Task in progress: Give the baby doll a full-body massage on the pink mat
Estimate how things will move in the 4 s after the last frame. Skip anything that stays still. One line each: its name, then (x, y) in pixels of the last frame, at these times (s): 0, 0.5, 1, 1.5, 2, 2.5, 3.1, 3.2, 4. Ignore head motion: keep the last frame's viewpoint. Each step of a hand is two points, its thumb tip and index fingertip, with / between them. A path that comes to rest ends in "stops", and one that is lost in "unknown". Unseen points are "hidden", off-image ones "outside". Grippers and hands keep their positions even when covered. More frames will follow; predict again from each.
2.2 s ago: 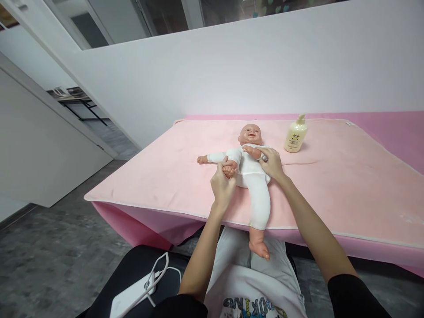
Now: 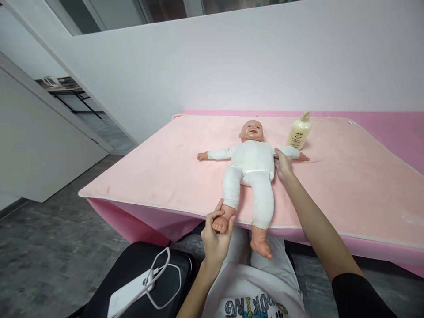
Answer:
left hand: (232, 217)/(224, 215) (238, 208)/(231, 205) (236, 220)/(230, 215) (227, 165)/(227, 169) (226, 145)/(227, 148) (225, 142)/(217, 136) (236, 151)/(237, 138) (236, 151)/(237, 138) (235, 151)/(234, 138)
right hand: (274, 149)/(274, 152) (264, 153)/(270, 152) (267, 151)/(272, 151) (267, 151)/(267, 153) (275, 188)/(264, 176) (260, 167)/(273, 146) (267, 151)/(266, 142) (267, 151)/(266, 142) unknown

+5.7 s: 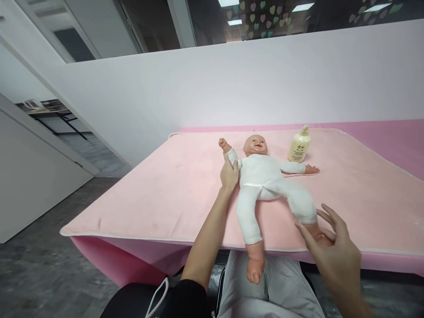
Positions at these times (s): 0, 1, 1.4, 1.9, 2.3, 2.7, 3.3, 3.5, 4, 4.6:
right hand: (301, 221)/(319, 203) (308, 212)/(318, 199) (270, 180)/(277, 175) (310, 204)/(334, 195) (272, 188)/(282, 177) (303, 210)/(334, 199) (292, 247)/(312, 252) (289, 233)/(308, 232) (287, 197)/(297, 189) (295, 210)/(307, 199)

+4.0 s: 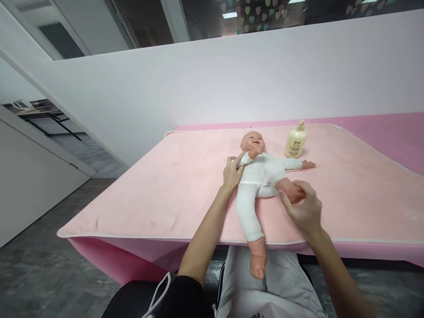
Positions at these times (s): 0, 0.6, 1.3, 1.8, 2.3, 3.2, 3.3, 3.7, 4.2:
left hand: (242, 165)/(242, 153) (240, 162)/(236, 151) (227, 160)/(221, 158) (224, 162)/(214, 154) (230, 163)/(231, 160) (207, 164)/(201, 160) (206, 164)/(201, 160) (209, 161)/(205, 158) (202, 163)/(206, 158)
right hand: (283, 193)/(292, 184) (290, 205)/(302, 193) (307, 243)/(319, 241) (340, 245)/(333, 242) (292, 164)/(290, 163) (310, 155)/(311, 157) (308, 156)/(311, 158) (308, 157)/(309, 158) (319, 153)/(311, 159)

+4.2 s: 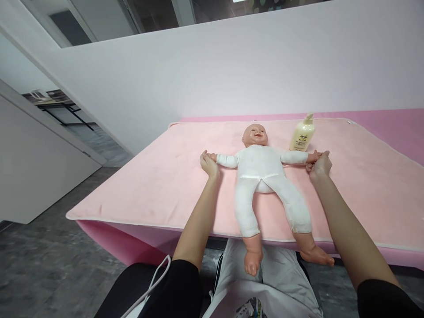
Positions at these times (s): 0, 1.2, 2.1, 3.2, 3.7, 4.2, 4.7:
left hand: (203, 155)/(207, 150) (209, 152)/(208, 151) (208, 152)/(209, 151) (202, 152)/(210, 153) (212, 151)/(209, 152) (201, 153)/(210, 152) (210, 151)/(210, 151)
right hand: (327, 149)/(317, 156) (311, 150)/(313, 156) (315, 149)/(312, 155) (319, 146)/(312, 155) (315, 146)/(311, 154) (329, 147)/(314, 155) (309, 149)/(312, 156)

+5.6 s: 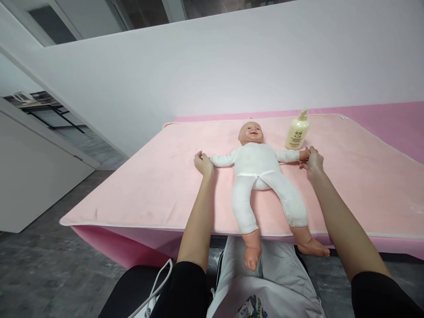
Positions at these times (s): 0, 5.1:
baby doll in white bodysuit: (256, 169) (244, 172)
left hand: (202, 155)/(202, 151) (230, 161)/(232, 141)

